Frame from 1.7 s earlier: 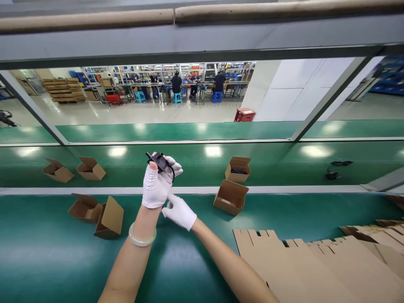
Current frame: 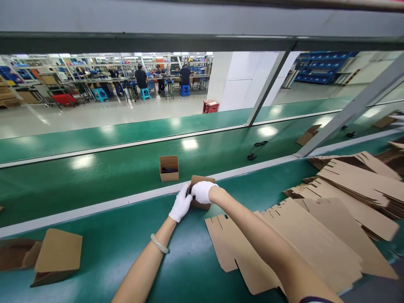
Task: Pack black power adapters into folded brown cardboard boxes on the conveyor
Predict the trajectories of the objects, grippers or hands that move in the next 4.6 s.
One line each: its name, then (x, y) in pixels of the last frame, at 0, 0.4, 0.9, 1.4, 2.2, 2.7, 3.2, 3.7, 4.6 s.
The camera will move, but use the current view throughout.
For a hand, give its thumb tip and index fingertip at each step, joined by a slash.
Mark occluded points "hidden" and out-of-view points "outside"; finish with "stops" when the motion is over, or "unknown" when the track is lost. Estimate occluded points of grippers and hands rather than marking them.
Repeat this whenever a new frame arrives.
black power adapter with cable: (193, 193) (197, 193) (192, 188) (175, 166) (152, 175) stops
black power adapter with cable: (252, 156) (252, 156) (252, 156) (252, 156) (252, 156) (252, 156) (252, 156) (252, 156) (169, 176)
brown cardboard box: (202, 194) (202, 193) (191, 185) (173, 164) (100, 184) stops
brown cardboard box: (234, 248) (234, 248) (234, 248) (235, 248) (198, 228) (188, 240) (197, 239) (197, 254) (217, 192)
left hand: (191, 193)/(192, 180) (191, 192)/(193, 182) (183, 180)/(182, 176) (167, 165)/(160, 161) (183, 193)/(188, 202) (196, 218)/(194, 193) (197, 240)/(192, 225) (199, 251)/(199, 230) (172, 179)/(163, 171)
right hand: (196, 196)/(195, 199) (203, 193)/(199, 191) (205, 193)/(202, 193) (233, 211)/(236, 214) (210, 199)/(204, 197) (192, 220)/(190, 218) (206, 209)/(194, 197) (198, 230)/(193, 230) (214, 201)/(207, 199)

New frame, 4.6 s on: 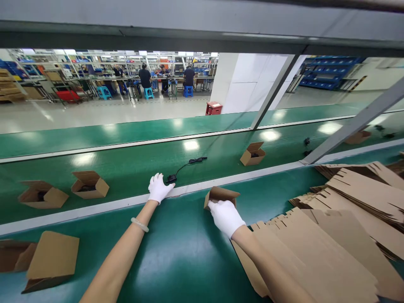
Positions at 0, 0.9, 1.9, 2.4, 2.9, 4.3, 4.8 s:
black power adapter with cable: (170, 179) (145, 177) (233, 189) hidden hidden (107, 186) (107, 186)
brown cardboard box: (221, 199) (225, 206) (223, 202) (226, 206) (218, 205) (107, 185) (107, 185)
brown cardboard box: hidden (263, 268) (263, 268) (263, 268) (263, 268) (214, 239) (208, 257)
brown cardboard box: hidden hidden hidden hidden hidden (232, 262) (221, 245)
left hand: (174, 182)/(164, 174) (141, 172)/(145, 163) (212, 196)/(209, 180) (213, 203)/(216, 190) (205, 198)/(208, 193) (197, 198)/(199, 200) (199, 204)/(205, 211)
right hand: (217, 208)/(210, 206) (160, 222)/(157, 225) (232, 183)/(229, 183) (217, 206)/(211, 202) (206, 211)/(206, 210) (225, 210)/(222, 207) (212, 225)/(213, 218)

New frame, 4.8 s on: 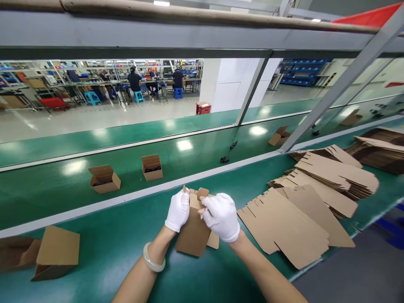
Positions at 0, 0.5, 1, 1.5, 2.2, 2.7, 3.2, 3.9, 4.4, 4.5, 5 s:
black power adapter with cable: (225, 159) (225, 159) (225, 159) (225, 159) (225, 159) (173, 163) (138, 141) (175, 193) (207, 181) (206, 182) (202, 185)
brown cardboard box: (194, 226) (192, 236) (189, 230) (183, 237) (179, 195) (204, 182) (203, 185) (203, 185) (209, 193) (214, 190) (210, 192)
left hand: (187, 189)/(194, 196) (198, 236)/(198, 213) (193, 229)/(186, 216) (186, 231)/(183, 216) (172, 179)/(169, 176) (180, 170)/(177, 166) (142, 152)/(151, 152) (180, 188)/(186, 180) (201, 193)/(203, 180) (201, 194)/(203, 182) (198, 195)/(200, 184)
right hand: (199, 204)/(200, 200) (194, 215)/(200, 222) (194, 211)/(185, 200) (185, 218)/(183, 216) (180, 206)/(175, 205) (203, 192)/(202, 197) (150, 214)/(147, 206) (190, 187)/(188, 187) (206, 189)/(206, 188) (205, 195)/(204, 193) (207, 192)/(206, 190)

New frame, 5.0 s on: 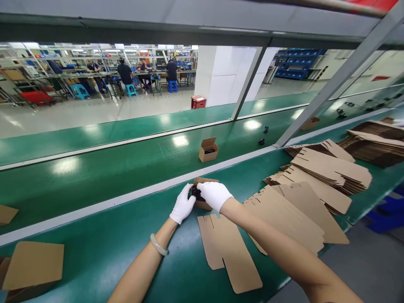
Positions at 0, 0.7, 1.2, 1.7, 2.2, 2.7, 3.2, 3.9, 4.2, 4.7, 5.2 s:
black power adapter with cable: (195, 193) (186, 191) (180, 190) (145, 192) (83, 196) stops
brown cardboard box: (205, 194) (203, 193) (181, 187) (124, 195) (22, 209) stops
brown cardboard box: (227, 251) (227, 251) (227, 251) (225, 250) (189, 225) (177, 233) (169, 245) (184, 236) (185, 243) (186, 258) (177, 197)
left hand: (193, 196)/(195, 184) (194, 191)/(196, 184) (172, 181)/(174, 175) unknown
right hand: (202, 193)/(201, 191) (200, 197)/(198, 194) (213, 192)/(209, 195) (222, 213)/(226, 218) (201, 196)/(206, 200) (192, 209)/(189, 203) (172, 226)/(180, 221) (202, 204)/(192, 191) (189, 228)/(179, 211) (186, 250)/(172, 240) (190, 226)/(182, 225)

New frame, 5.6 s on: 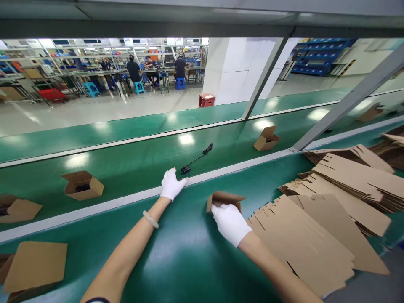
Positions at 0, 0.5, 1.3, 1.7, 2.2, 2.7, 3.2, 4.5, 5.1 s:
black power adapter with cable: (185, 170) (167, 157) (144, 183) (191, 224) (229, 199) hidden hidden (75, 208) (75, 208)
brown cardboard box: (225, 203) (227, 198) (227, 198) (227, 198) (226, 207) (229, 204) (233, 209) (1, 231) (1, 231)
brown cardboard box: (300, 242) (300, 242) (300, 242) (300, 242) (300, 242) (300, 242) (300, 242) (212, 229) (179, 232)
left hand: (188, 179)/(178, 170) (170, 157)/(167, 153) (139, 179)/(143, 171) (195, 220)/(195, 204) (216, 199)/(210, 181) (214, 200)/(216, 188) (215, 200)/(216, 191) (195, 200)/(192, 202) (165, 203)/(173, 206)
right hand: (220, 213)/(213, 211) (208, 202)/(204, 193) (182, 273)/(172, 256) (201, 213)/(194, 203) (234, 191)/(229, 187) (219, 207)/(217, 204) (214, 206)/(217, 210) (226, 214)/(222, 215) (182, 233)/(192, 225)

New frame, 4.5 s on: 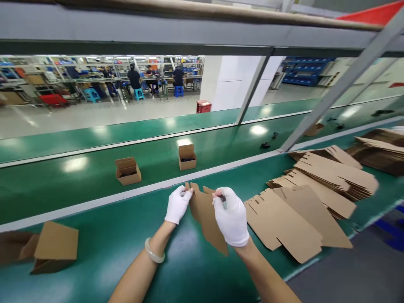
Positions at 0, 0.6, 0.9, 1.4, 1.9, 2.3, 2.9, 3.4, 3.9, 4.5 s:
brown cardboard box: (207, 216) (178, 218) (182, 227) (184, 233) (188, 229) (191, 236) (192, 244) (185, 244) (189, 197) (217, 199)
left hand: (192, 189)/(190, 193) (168, 190)/(174, 194) (188, 218)/(185, 190) (189, 227)/(188, 211) (189, 232)/(185, 221) (191, 236)/(187, 222) (195, 242)/(194, 224) (194, 230)/(193, 221) (182, 188)/(186, 193) (203, 167)/(196, 158)
right hand: (217, 195)/(215, 196) (182, 214)/(190, 209) (188, 213)/(196, 217) (191, 217)/(196, 222) (200, 206)/(187, 197) (201, 220)/(187, 204) (196, 230)/(188, 226) (192, 226)/(189, 219) (186, 212)/(178, 204) (212, 209)/(208, 210)

